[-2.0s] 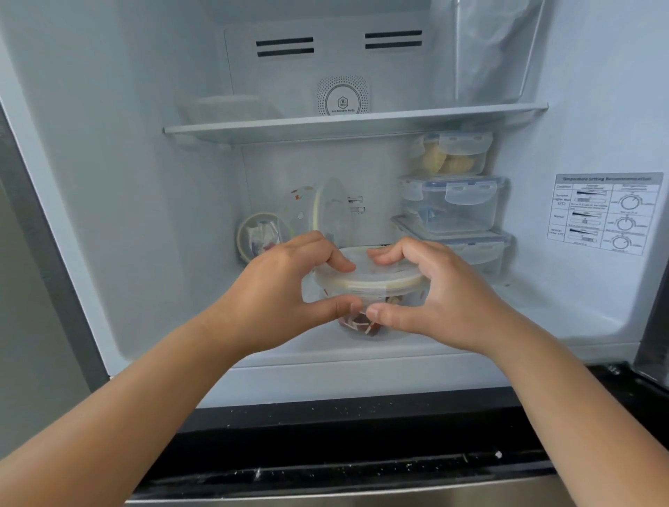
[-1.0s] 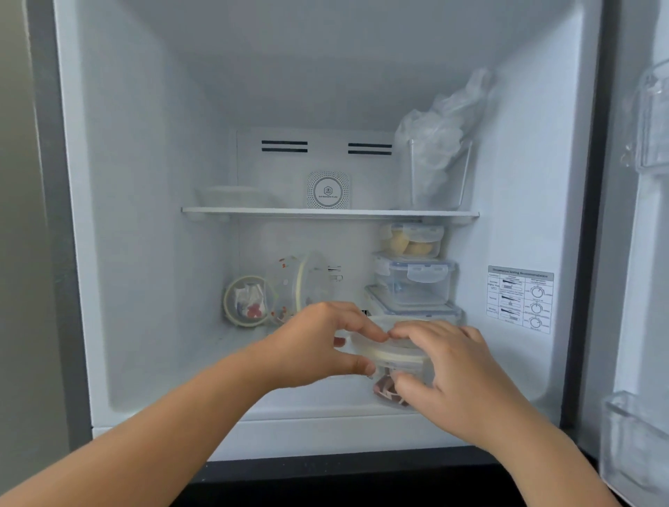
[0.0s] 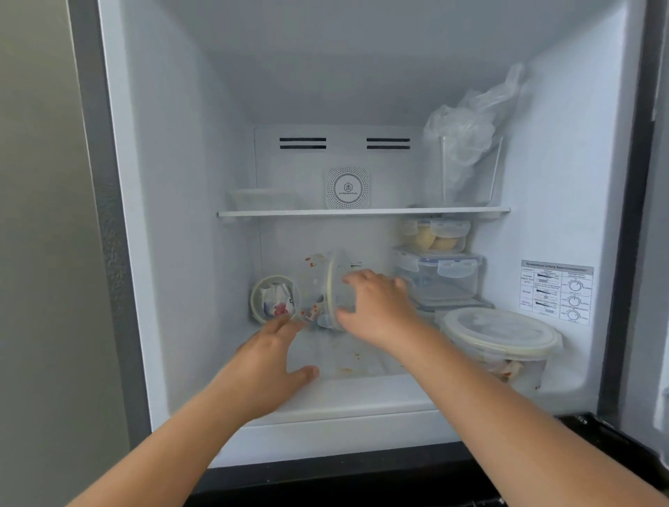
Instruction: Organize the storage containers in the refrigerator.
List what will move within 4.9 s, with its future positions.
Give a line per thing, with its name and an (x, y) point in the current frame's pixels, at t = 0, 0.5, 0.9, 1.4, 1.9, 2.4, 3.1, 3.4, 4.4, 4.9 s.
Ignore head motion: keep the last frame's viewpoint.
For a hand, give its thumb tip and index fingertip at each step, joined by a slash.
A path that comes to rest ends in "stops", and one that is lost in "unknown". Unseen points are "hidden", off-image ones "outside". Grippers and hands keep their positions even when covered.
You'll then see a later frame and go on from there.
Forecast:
large round cartoon-print container: (325, 290) (317, 287) (332, 291) (348, 310) (332, 342) (337, 349) (336, 352) (338, 354) (343, 355) (337, 358)
left hand: (320, 363)/(308, 311) (323, 344)/(297, 298) (332, 321)/(293, 275) (346, 317)/(313, 254) (330, 358)/(295, 320) (325, 363)/(301, 322) (318, 385)/(311, 323) (315, 366)/(318, 320) (348, 371)/(337, 332) (348, 369)/(337, 336)
right hand: (338, 306)/(345, 278) (312, 285)/(329, 271) (358, 297)/(361, 280) (383, 308)/(374, 293) (340, 351)/(355, 324) (343, 363)/(352, 332) (375, 365)/(365, 323) (370, 364)/(363, 326) (347, 366)/(351, 331) (348, 368)/(352, 329)

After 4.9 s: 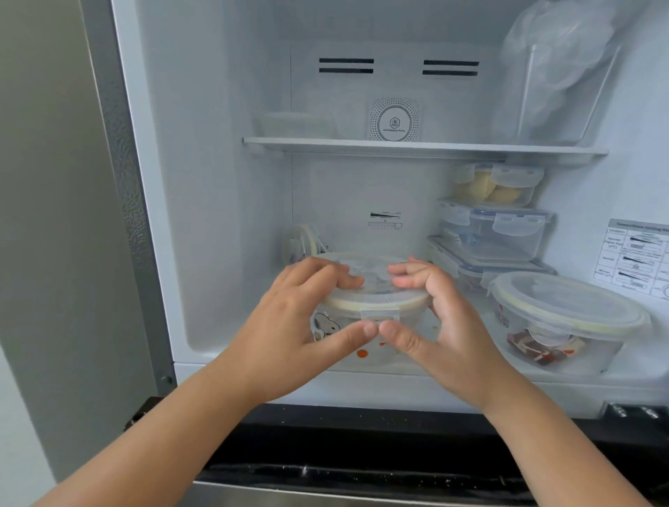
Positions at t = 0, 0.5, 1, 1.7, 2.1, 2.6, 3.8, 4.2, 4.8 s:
large round cartoon-print container: (366, 310) (369, 307) (371, 304) (370, 305) (372, 297) (381, 304) (384, 304) (376, 304) (382, 305)
left hand: (378, 324)/(367, 287) (374, 318)/(362, 284) (373, 314)/(361, 284) (374, 318)/(387, 270) (350, 314)/(356, 270) (387, 329)/(372, 285) (403, 325)/(384, 282) (373, 361)/(366, 272) (371, 333)/(376, 288)
right hand: (378, 323)/(385, 281) (380, 325)/(389, 280) (376, 325)/(385, 284) (416, 316)/(404, 275) (374, 317)/(371, 266) (393, 328)/(385, 286) (436, 305)/(399, 276) (395, 315)/(383, 281) (373, 344)/(388, 280)

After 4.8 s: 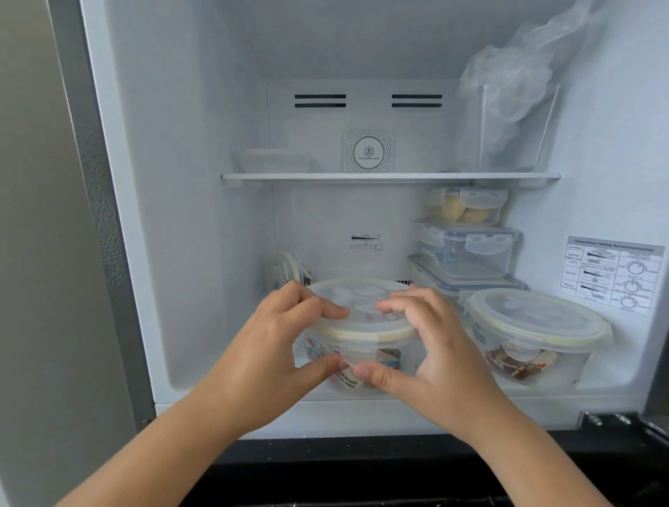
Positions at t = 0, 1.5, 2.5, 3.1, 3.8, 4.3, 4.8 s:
medium round lidded container: (535, 337) (535, 337) (535, 337) (535, 337) (535, 337) (512, 326) (520, 329)
large round cartoon-print container: (362, 332) (366, 347) (374, 338) (379, 340) (384, 330) (386, 291) (391, 282)
left hand: (352, 362)/(355, 315) (345, 310)/(368, 293) (367, 348)/(364, 301) (373, 339)/(358, 302) (377, 333)/(370, 298) (382, 294)/(371, 273) (384, 283)/(372, 263)
right hand: (354, 373)/(367, 306) (382, 335)/(380, 300) (380, 353)/(388, 291) (378, 347)/(391, 294) (389, 344)/(397, 280) (475, 328)/(490, 283) (482, 346)/(504, 300)

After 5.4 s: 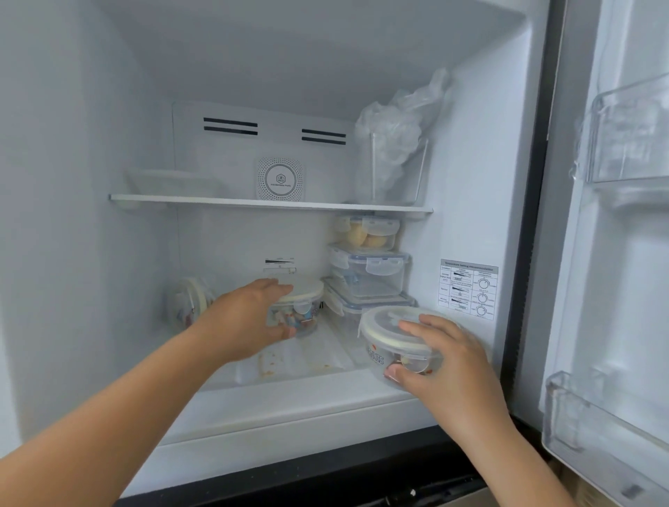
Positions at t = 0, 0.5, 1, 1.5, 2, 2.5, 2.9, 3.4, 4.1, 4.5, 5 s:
medium round lidded container: (405, 342) (358, 316) (300, 273) (288, 268) stops
large round cartoon-print container: (292, 306) (277, 310) stops
small round lidded container: (191, 303) (205, 306) (205, 309) (205, 312) (201, 330) (244, 344) (257, 369) (257, 376) (251, 378) stops
left hand: (296, 326)/(292, 278) (208, 306)/(218, 266) (201, 301)/(202, 285) (201, 327)/(194, 293) (218, 302)/(188, 280) (235, 298)/(227, 322) (242, 324)/(226, 338) (260, 360)/(259, 351) (261, 391)/(256, 354) (209, 388)/(255, 351) (205, 364)/(243, 344)
right hand: (385, 369)/(392, 319) (353, 346)/(363, 304) (293, 281)/(304, 252) (282, 272)/(291, 248) (292, 276)/(288, 237) (250, 333)/(249, 297) (268, 350)/(254, 339) (286, 369)/(266, 342) (264, 400)/(265, 349) (265, 415)/(259, 358) (279, 395)/(259, 361)

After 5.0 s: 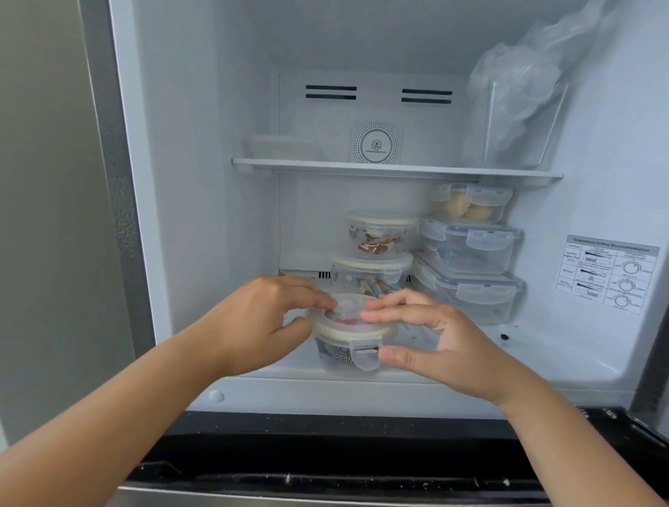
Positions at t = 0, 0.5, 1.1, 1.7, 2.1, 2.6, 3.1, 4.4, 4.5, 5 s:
small round lidded container: (352, 331) (349, 328) (347, 322) (339, 324) (340, 319) (334, 320) (334, 317) (328, 321) (327, 322) (333, 314)
left hand: (306, 315)/(338, 303) (352, 361)/(345, 294) (349, 355)/(336, 304) (329, 347)/(341, 299) (299, 322)/(340, 305) (336, 340)/(329, 307) (338, 351)/(326, 309) (332, 354)/(320, 312) (330, 355)/(320, 313) (331, 345)/(326, 303)
right hand: (372, 354)/(354, 319) (359, 363)/(351, 314) (350, 361)/(348, 321) (347, 364)/(338, 316) (391, 346)/(347, 304) (368, 347)/(339, 320) (353, 354)/(341, 316) (344, 355)/(343, 321) (342, 360)/(342, 324) (342, 343)/(345, 311)

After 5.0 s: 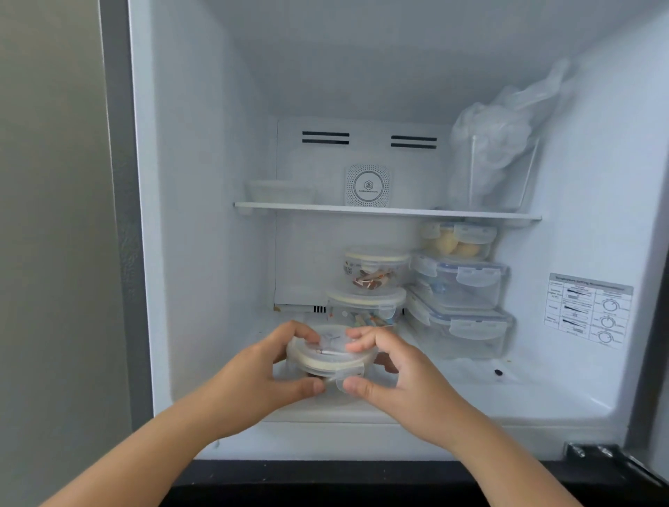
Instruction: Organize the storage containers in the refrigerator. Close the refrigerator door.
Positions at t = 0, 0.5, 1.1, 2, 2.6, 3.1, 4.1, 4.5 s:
small round lidded container: (332, 358) (359, 264) (375, 235) stops
left hand: (329, 386)/(323, 343) (356, 276)/(326, 221) (373, 227)/(354, 221) (349, 247)/(332, 235) (358, 261)/(337, 238) (367, 288)/(352, 247) outside unknown
right hand: (340, 385)/(343, 351) (364, 284)/(389, 254) (389, 226)/(403, 231) (389, 259)/(390, 243) (384, 282)/(391, 250) (385, 320)/(383, 278) outside unknown

